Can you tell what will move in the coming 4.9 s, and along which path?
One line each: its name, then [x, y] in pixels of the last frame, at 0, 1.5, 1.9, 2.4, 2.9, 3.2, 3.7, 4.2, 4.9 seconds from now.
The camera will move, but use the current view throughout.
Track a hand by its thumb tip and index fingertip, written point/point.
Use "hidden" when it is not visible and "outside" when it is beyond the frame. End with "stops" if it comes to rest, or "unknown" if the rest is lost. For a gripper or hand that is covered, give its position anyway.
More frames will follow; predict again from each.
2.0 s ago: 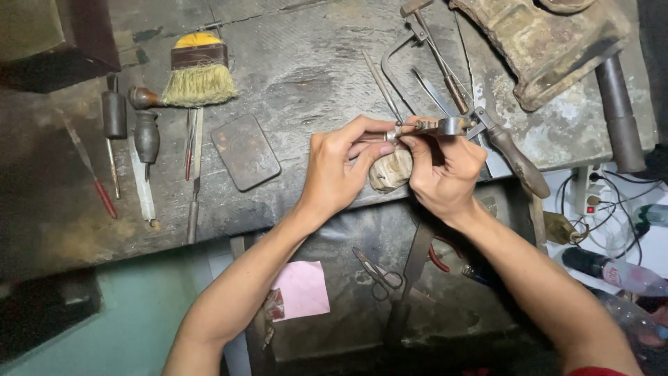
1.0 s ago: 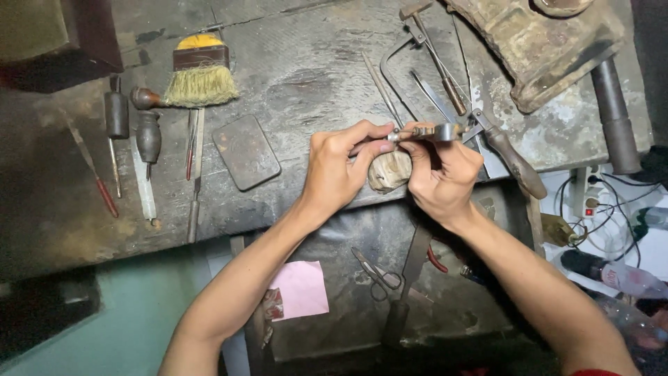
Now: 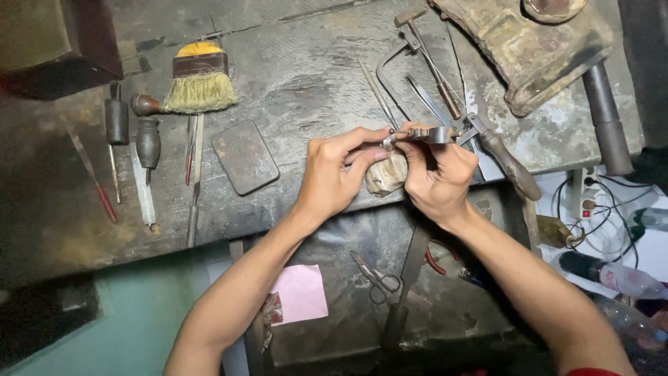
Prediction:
metal spring dividers: [422, 135] [417, 135] [417, 135] [419, 130] [418, 135] [416, 131] [417, 127] [418, 129] [414, 123]

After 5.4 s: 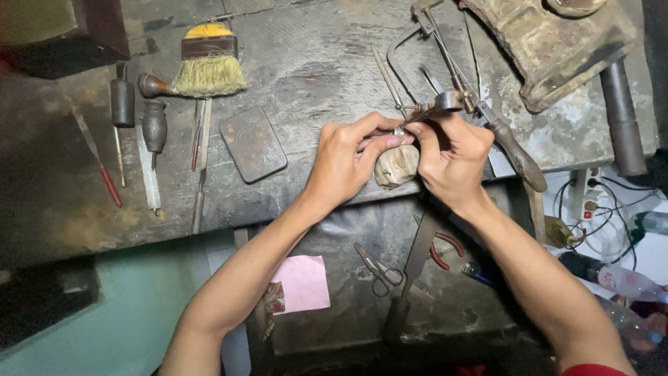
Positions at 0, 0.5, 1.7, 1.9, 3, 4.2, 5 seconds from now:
metal spring dividers: [429, 112] [430, 120] [443, 106] [442, 107] [438, 105] [440, 115] [442, 111]
right hand: [417, 113]/[416, 126] [414, 124]/[417, 136] [423, 112]/[424, 112] [420, 113]/[422, 112] [420, 112]/[421, 120] [420, 121]/[423, 131] [421, 114]/[423, 125]

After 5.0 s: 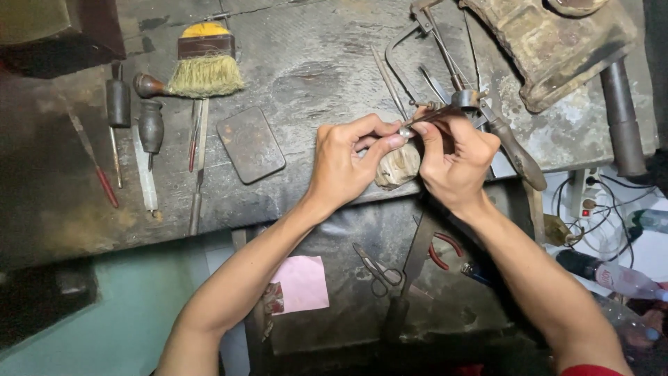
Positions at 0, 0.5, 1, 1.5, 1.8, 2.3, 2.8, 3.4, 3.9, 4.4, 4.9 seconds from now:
metal spring dividers: [441, 112] [446, 117] [446, 112] [445, 111] [448, 115] [447, 121] [449, 126] [447, 124] stops

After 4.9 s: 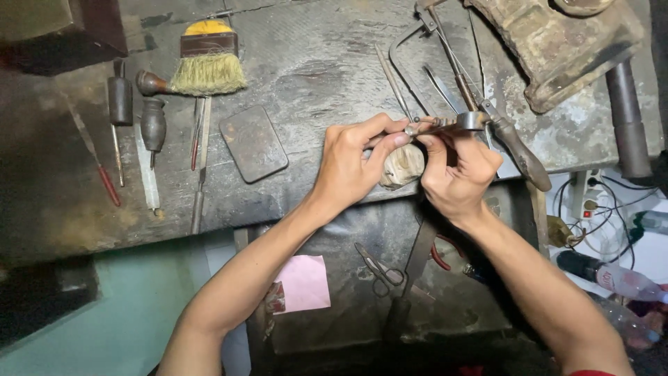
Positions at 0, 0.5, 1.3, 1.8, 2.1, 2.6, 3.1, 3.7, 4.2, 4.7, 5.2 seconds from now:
silver ring: [409, 132] [410, 134] [408, 134] [409, 134] [408, 133] [408, 133] [410, 133] [410, 132] [412, 131] [394, 129] [396, 132]
left hand: [408, 135]/[405, 135] [412, 136]/[419, 123] [406, 135]/[414, 123] [408, 136]/[413, 124] [407, 136]/[412, 125] [407, 137]/[411, 126] [410, 137]/[416, 120] [407, 135]/[411, 123] [407, 135]/[412, 124] [399, 135]/[403, 116] [412, 145]/[402, 117]
right hand: [424, 126]/[428, 133] [430, 119]/[430, 131] [428, 118]/[427, 124] [423, 118]/[424, 127] [423, 117]/[425, 128] [427, 119]/[426, 127] [429, 119]/[430, 128] [423, 121]/[424, 132] [426, 125]/[426, 137] [426, 119]/[431, 122] [427, 123]/[447, 94]

